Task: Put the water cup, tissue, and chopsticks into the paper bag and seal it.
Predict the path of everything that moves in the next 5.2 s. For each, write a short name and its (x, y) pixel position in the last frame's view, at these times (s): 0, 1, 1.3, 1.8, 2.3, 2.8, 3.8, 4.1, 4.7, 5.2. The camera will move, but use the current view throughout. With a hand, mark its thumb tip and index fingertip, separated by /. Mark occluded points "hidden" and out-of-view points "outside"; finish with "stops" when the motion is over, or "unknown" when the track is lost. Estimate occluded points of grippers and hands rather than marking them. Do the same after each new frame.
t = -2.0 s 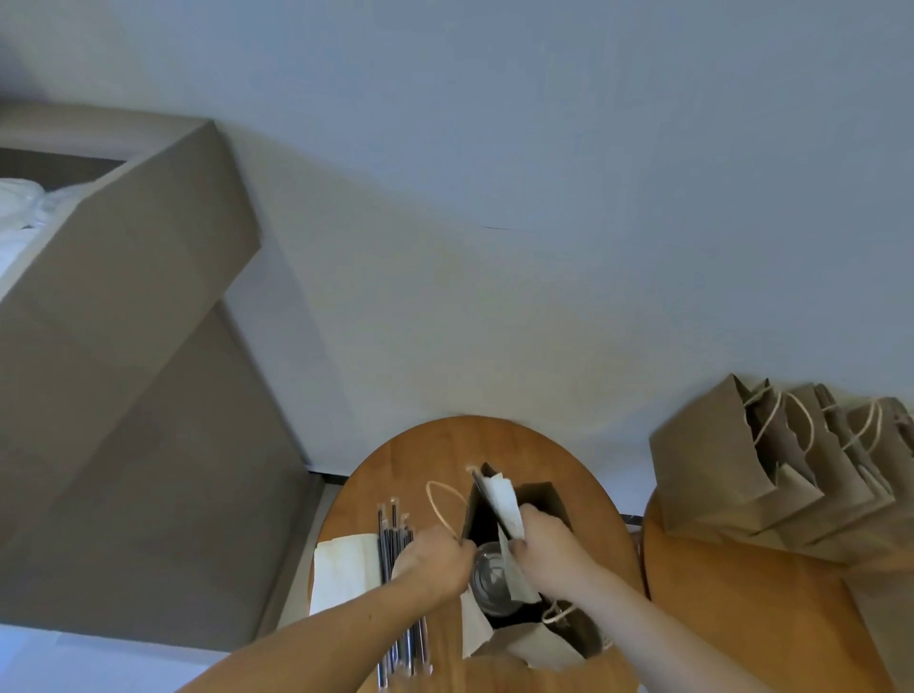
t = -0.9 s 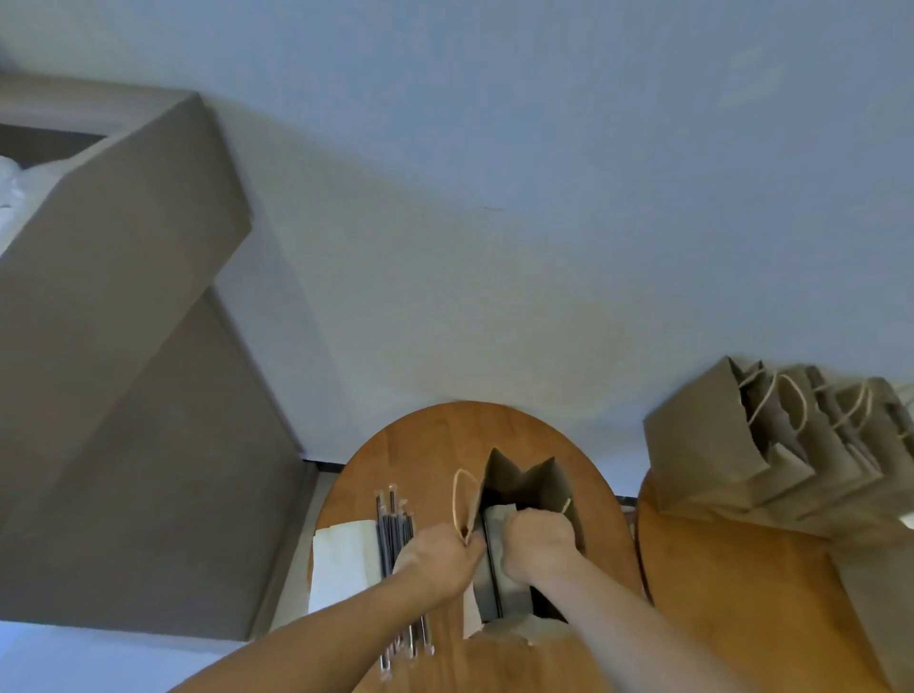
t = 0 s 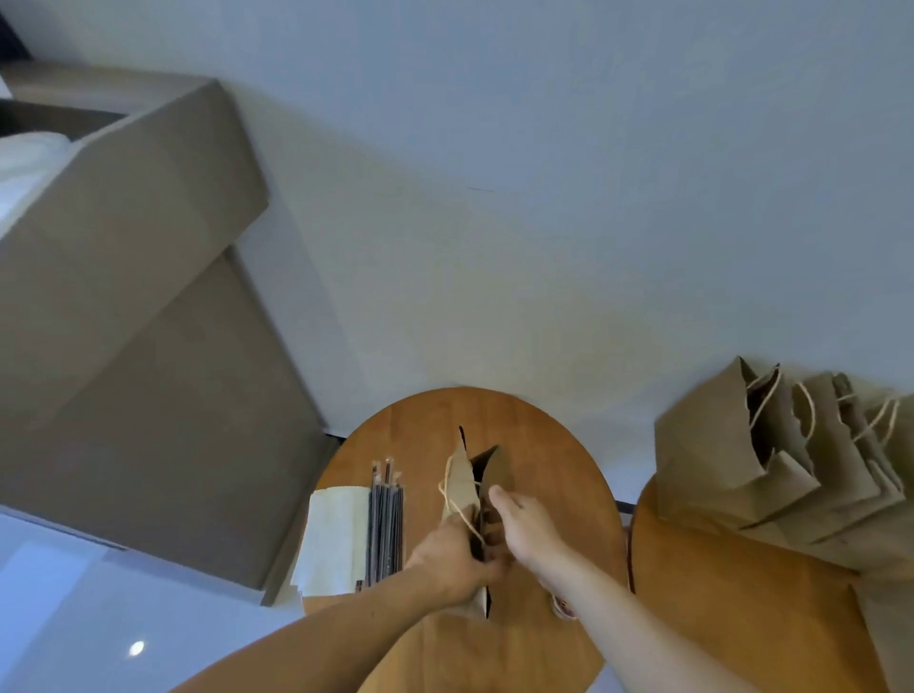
brown paper bag: (474, 522) (497, 537) (505, 532) (508, 533) (508, 531) (498, 530) (488, 543) (489, 542) (493, 546) (490, 532)
red paper clip: hidden hidden hidden hidden hidden (527, 548) hidden hidden hidden (489, 495)
left hand: (508, 560)/(498, 530) (472, 494)/(460, 517) (471, 500)/(460, 513) (473, 503)/(473, 519) (477, 499)/(481, 513) (475, 491)/(465, 511) (481, 489)/(464, 510) (479, 488)/(471, 503) (479, 491)/(467, 515) (436, 534)/(421, 471)
right hand: (493, 486)/(488, 528) (537, 482)/(537, 467) (575, 562)/(570, 566) (567, 600)/(567, 593) (565, 592)/(565, 598) (525, 556)/(529, 549) (498, 489)/(478, 484) (494, 486)/(480, 483) (487, 490)/(488, 486) (542, 520)/(543, 429)

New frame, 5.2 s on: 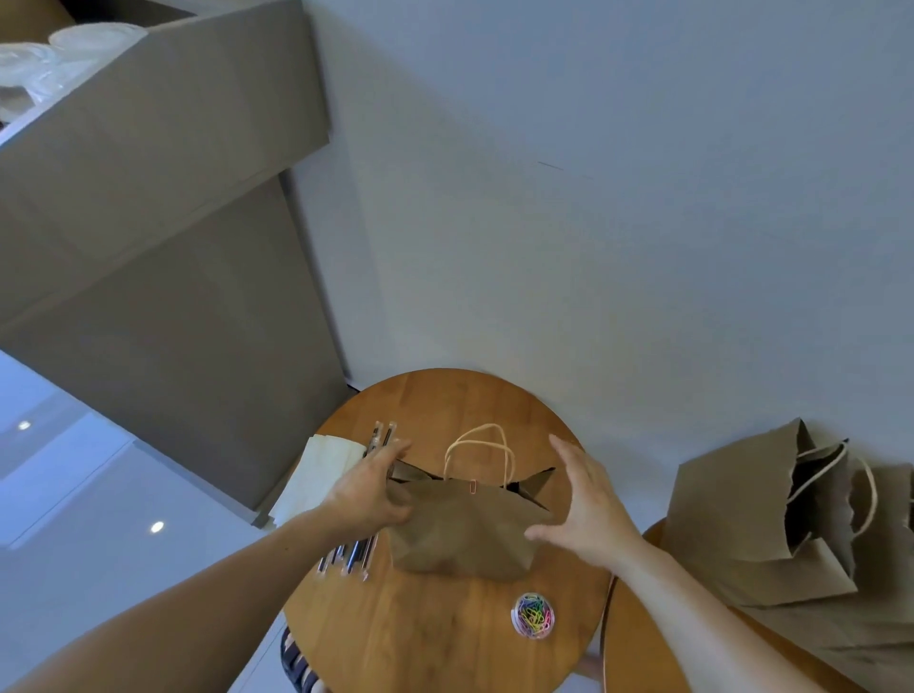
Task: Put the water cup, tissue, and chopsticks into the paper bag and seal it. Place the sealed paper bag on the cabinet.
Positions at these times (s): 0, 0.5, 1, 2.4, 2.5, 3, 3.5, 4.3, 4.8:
brown paper bag: (466, 524) (462, 516) (340, 456) outside outside outside outside outside hidden
red paper clip: (473, 487) (466, 473) (323, 374) outside outside outside outside hidden hidden
left hand: (410, 510)/(412, 444) (398, 489)/(389, 501) (227, 415)/(239, 420) outside outside outside outside outside (352, 367)/(406, 263)
right hand: (520, 529)/(548, 436) (521, 493)/(527, 495) (429, 393)/(433, 405) outside outside outside outside outside (386, 373)/(479, 326)

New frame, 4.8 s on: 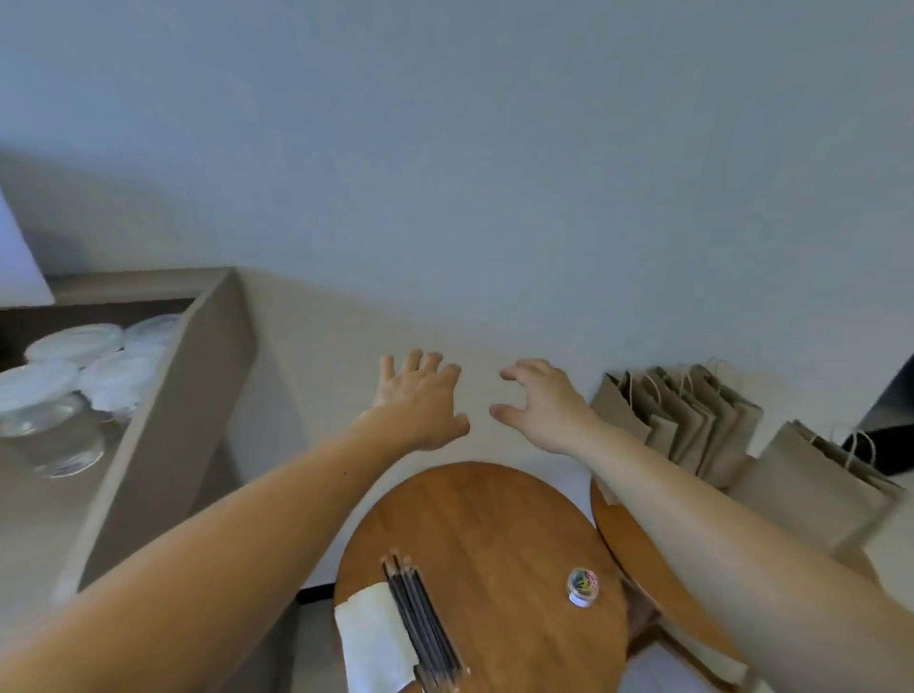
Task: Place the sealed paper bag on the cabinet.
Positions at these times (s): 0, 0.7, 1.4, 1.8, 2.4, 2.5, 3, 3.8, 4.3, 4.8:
brown paper bag: (814, 493) (814, 493) (806, 486) (770, 492) (554, 482) (524, 486) (504, 519) (506, 500) (500, 461) (500, 461)
left hand: (469, 413)/(454, 360) (704, 419)/(696, 398) (780, 463)/(764, 439) (736, 458)/(719, 438) (526, 471)/(506, 457) (505, 487)/(483, 475) (509, 516)/(475, 520) (488, 512)/(458, 522) (428, 440)/(404, 414) (229, 337)/(197, 294)
right hand: (488, 403)/(502, 368) (740, 443)/(750, 439) (865, 482)/(881, 486) (809, 478)/(814, 489) (580, 461)/(590, 466) (554, 471)/(563, 475) (505, 503)/(527, 508) (514, 501)/(514, 490) (476, 428)/(456, 406) (287, 331)/(274, 306)

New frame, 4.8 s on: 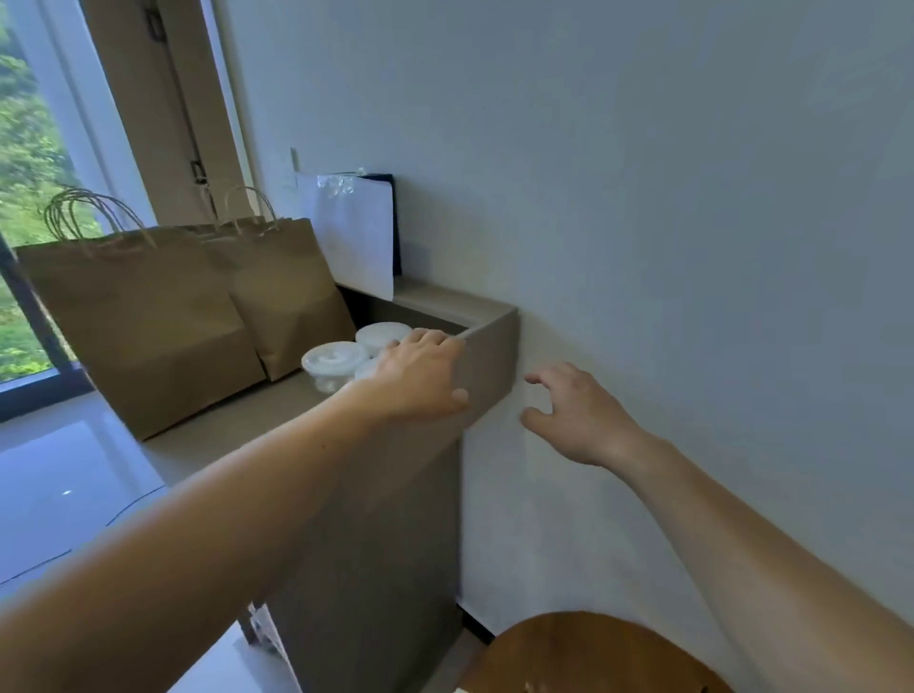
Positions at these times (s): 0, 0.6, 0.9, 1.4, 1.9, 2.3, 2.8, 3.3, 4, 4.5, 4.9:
clear lidded water cup: (333, 367) (333, 367) (324, 384) (309, 326) (545, 366) (782, 624) outside outside outside outside outside
left hand: (464, 391)/(464, 337) (291, 364)/(292, 320) (280, 363)/(283, 321) (287, 339)/(289, 297) (490, 379)/(495, 329) (686, 667)/(684, 582) outside outside outside outside outside/(602, 682)
right hand: (520, 408)/(525, 373) (324, 389)/(325, 332) (321, 395)/(315, 346) (313, 340)/(321, 284) (543, 373)/(547, 301) (774, 633)/(764, 539) outside/(762, 620) outside outside outside (674, 621)/(651, 595)

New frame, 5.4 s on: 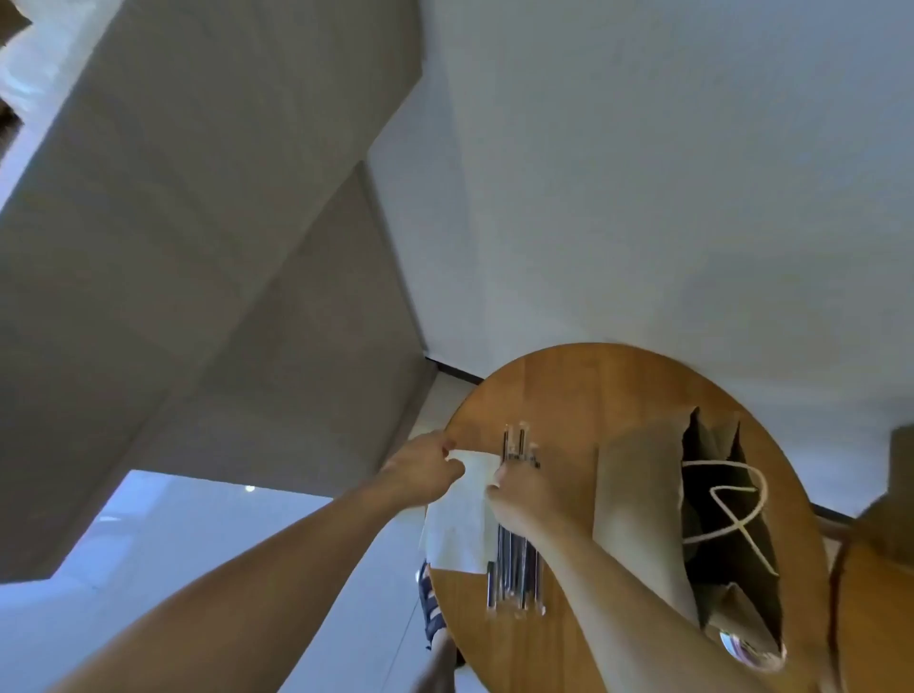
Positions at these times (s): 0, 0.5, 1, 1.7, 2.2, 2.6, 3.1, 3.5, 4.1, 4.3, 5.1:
brown paper bag: (683, 532) (683, 532) (683, 532) (683, 532) (683, 532) (683, 532) (683, 532) (683, 532) (684, 534) (678, 544) (706, 536)
white tissue: (463, 512) (463, 507) (477, 499) (465, 499) (473, 501) (486, 460) (553, 426) (708, 385) (873, 347) (750, 387) (684, 528)
wrapped black chopsticks: hidden hidden hidden (522, 514) (523, 512) (532, 474) (556, 438) (689, 380) (839, 346) (741, 386) (679, 520)
left hand: (457, 461)/(457, 444) (437, 480)/(437, 467) (466, 477)/(447, 467) (458, 490)/(458, 488) (467, 492)/(465, 488) (478, 455)/(482, 436) (560, 415)/(565, 405) (701, 356)/(698, 346) (717, 555)/(662, 464) (688, 502)/(659, 521) (642, 504)/(641, 531)
right hand: (496, 490)/(496, 497) (479, 504)/(495, 493) (484, 509)/(486, 506) (520, 532)/(524, 527) (521, 522)/(524, 537) (528, 485)/(529, 489) (545, 448)/(553, 457) (681, 388)/(717, 360) (832, 346)/(839, 337) (738, 390)/(738, 372) (689, 508)/(679, 512)

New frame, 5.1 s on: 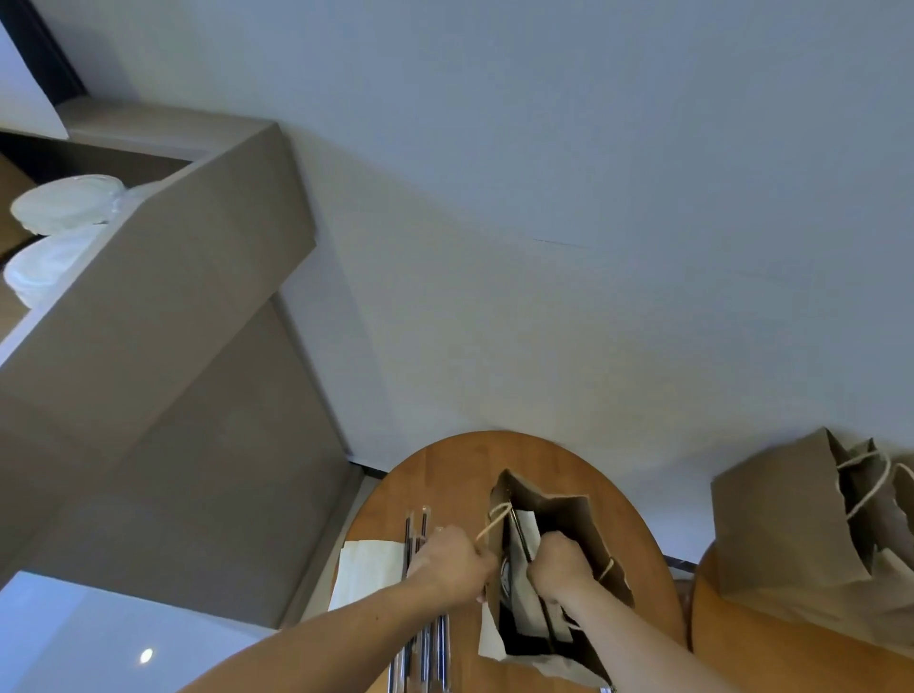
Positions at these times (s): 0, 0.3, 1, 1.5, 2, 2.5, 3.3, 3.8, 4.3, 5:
brown paper bag: (554, 583) (555, 584) (536, 583) (537, 577) (540, 570) (546, 567) (553, 570) (553, 568) (552, 567) (537, 566)
left hand: (486, 552)/(485, 576) (483, 561)/(478, 572) (552, 599)/(545, 568) (539, 561)/(539, 584) (530, 531)/(530, 542) (534, 523)/(526, 533) (537, 529)/(533, 545) (539, 526)/(535, 538) (540, 525)/(536, 531) (535, 523)/(533, 524)
right hand: (541, 560)/(531, 564) (528, 559)/(525, 565) (600, 538)/(585, 544) (571, 571)/(557, 535) (583, 533)/(582, 533) (645, 620)/(635, 620) unknown

